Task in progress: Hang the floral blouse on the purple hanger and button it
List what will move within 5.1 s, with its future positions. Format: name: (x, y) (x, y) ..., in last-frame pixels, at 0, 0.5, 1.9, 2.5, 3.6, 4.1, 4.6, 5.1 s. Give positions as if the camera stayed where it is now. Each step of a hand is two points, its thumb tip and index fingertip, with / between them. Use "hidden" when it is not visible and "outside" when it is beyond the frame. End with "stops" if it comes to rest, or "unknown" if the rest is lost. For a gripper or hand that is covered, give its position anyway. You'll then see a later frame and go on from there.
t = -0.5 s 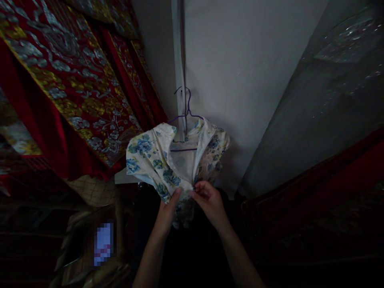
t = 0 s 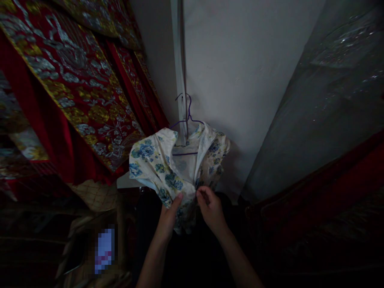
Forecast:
white floral blouse: (180, 171) (179, 172) (184, 166) (186, 174) (172, 179) (185, 215) (183, 213) (191, 204)
left hand: (179, 192)/(175, 185) (172, 194)/(168, 189) (192, 198)/(192, 199) (187, 138)/(187, 140) unknown
right hand: (198, 192)/(197, 194) (199, 191)/(198, 193) (197, 140)/(200, 140) (188, 134)/(187, 145) (180, 192)/(186, 205) (175, 203)/(174, 197) (180, 197)/(180, 196) (197, 179)/(198, 178)

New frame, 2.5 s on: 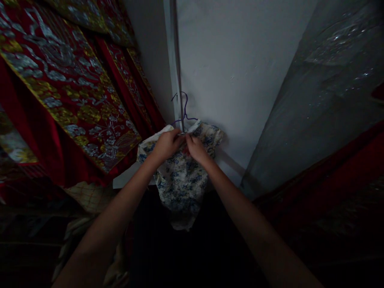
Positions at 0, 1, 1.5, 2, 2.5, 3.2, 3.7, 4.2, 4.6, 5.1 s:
white floral blouse: (182, 174) (167, 180) (180, 216) (178, 214) (187, 204) (186, 183) (166, 196) (165, 193) (169, 191) (178, 180)
purple wire hanger: (184, 124) (184, 124) (184, 124) (184, 124) (184, 124) (184, 124) (184, 124) (184, 124) (184, 124) (194, 130)
right hand: (184, 134)/(183, 145) (175, 193)/(181, 206) (171, 204)/(170, 198) (175, 198)/(176, 197) (193, 179)/(193, 178) (206, 135)/(205, 135) (191, 153)/(192, 157) (186, 136)/(181, 144) (191, 142)/(193, 150) (199, 151)/(201, 155)

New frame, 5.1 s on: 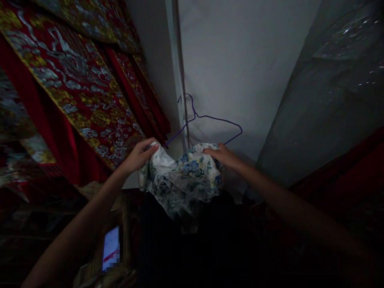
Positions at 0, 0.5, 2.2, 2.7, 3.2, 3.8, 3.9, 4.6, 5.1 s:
white floral blouse: (183, 180) (184, 181) hidden (189, 168) (201, 157) (161, 236) (166, 221) (175, 179) (187, 168)
purple wire hanger: (197, 130) (195, 133) hidden (186, 127) (214, 110) (171, 186) (160, 188) (157, 140) (185, 128)
left hand: (160, 146)/(158, 152) (168, 141)/(169, 143) unknown
right hand: (203, 151)/(206, 156) (198, 156)/(196, 155) unknown

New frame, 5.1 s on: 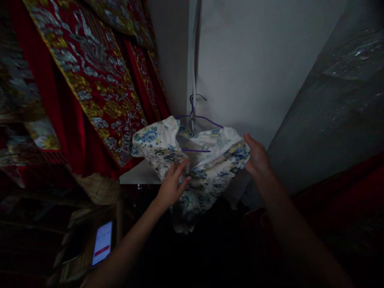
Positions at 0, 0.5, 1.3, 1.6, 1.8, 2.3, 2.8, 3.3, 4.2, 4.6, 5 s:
left hand: (189, 178)/(188, 161) (179, 159)/(180, 161) (175, 177)/(175, 176) (187, 184)/(189, 182) (205, 186)/(207, 195) (210, 190)/(213, 197) (200, 195)/(201, 192) (194, 194)/(194, 197) (189, 158)/(189, 150) (193, 136)/(191, 137) (138, 148)/(140, 154)
right hand: (244, 131)/(241, 138) (242, 138)/(239, 144) (196, 166)/(194, 149) (200, 188)/(198, 187) (209, 184)/(210, 184) (207, 187)/(204, 193) (200, 190)/(203, 202) (191, 192)/(189, 201) (198, 142)/(195, 148) (192, 151)/(190, 158) (187, 181)/(187, 191)

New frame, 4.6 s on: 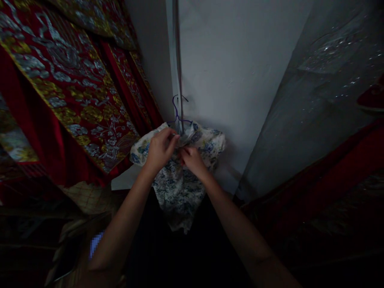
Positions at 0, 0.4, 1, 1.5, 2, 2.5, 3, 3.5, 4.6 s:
white floral blouse: (180, 176) (175, 168) (185, 174) (193, 199) (192, 202) (175, 183) (175, 180) (185, 170) (185, 166)
purple wire hanger: (179, 126) (179, 126) (179, 126) (179, 126) (179, 126) (179, 126) (183, 134) (181, 131) (174, 128)
left hand: (179, 137)/(177, 138) (125, 153)/(129, 159) (156, 180)/(155, 179) (194, 181)/(194, 184) (182, 191)/(180, 198) (144, 179)/(148, 178) (147, 144)/(154, 136) (147, 141)/(154, 137) (150, 136)/(154, 132)
right hand: (181, 152)/(179, 159) (177, 183)/(177, 192) (189, 190)/(191, 200) (192, 180)/(186, 182) (192, 183)/(193, 180) (188, 151)/(187, 153) (195, 157)/(189, 151) (221, 143)/(219, 131) unknown

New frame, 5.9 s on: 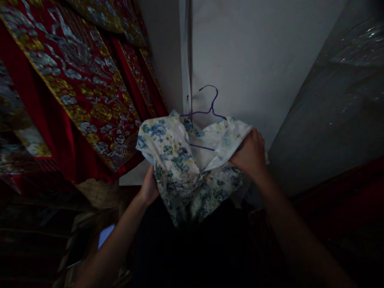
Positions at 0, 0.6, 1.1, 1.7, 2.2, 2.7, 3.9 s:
purple wire hanger: (208, 122) (193, 130) stops
left hand: (156, 159)/(174, 159) (182, 187)/(180, 180) (179, 189)/(172, 182) (196, 202)/(197, 202) (197, 196)/(195, 195) (188, 136)/(191, 136) (147, 133)/(142, 134)
right hand: (222, 148)/(233, 130) (199, 185)/(196, 168) (193, 190)/(193, 202) (196, 181)/(191, 191) (198, 136)/(196, 145) (196, 151)/(193, 162) (188, 185)/(186, 200)

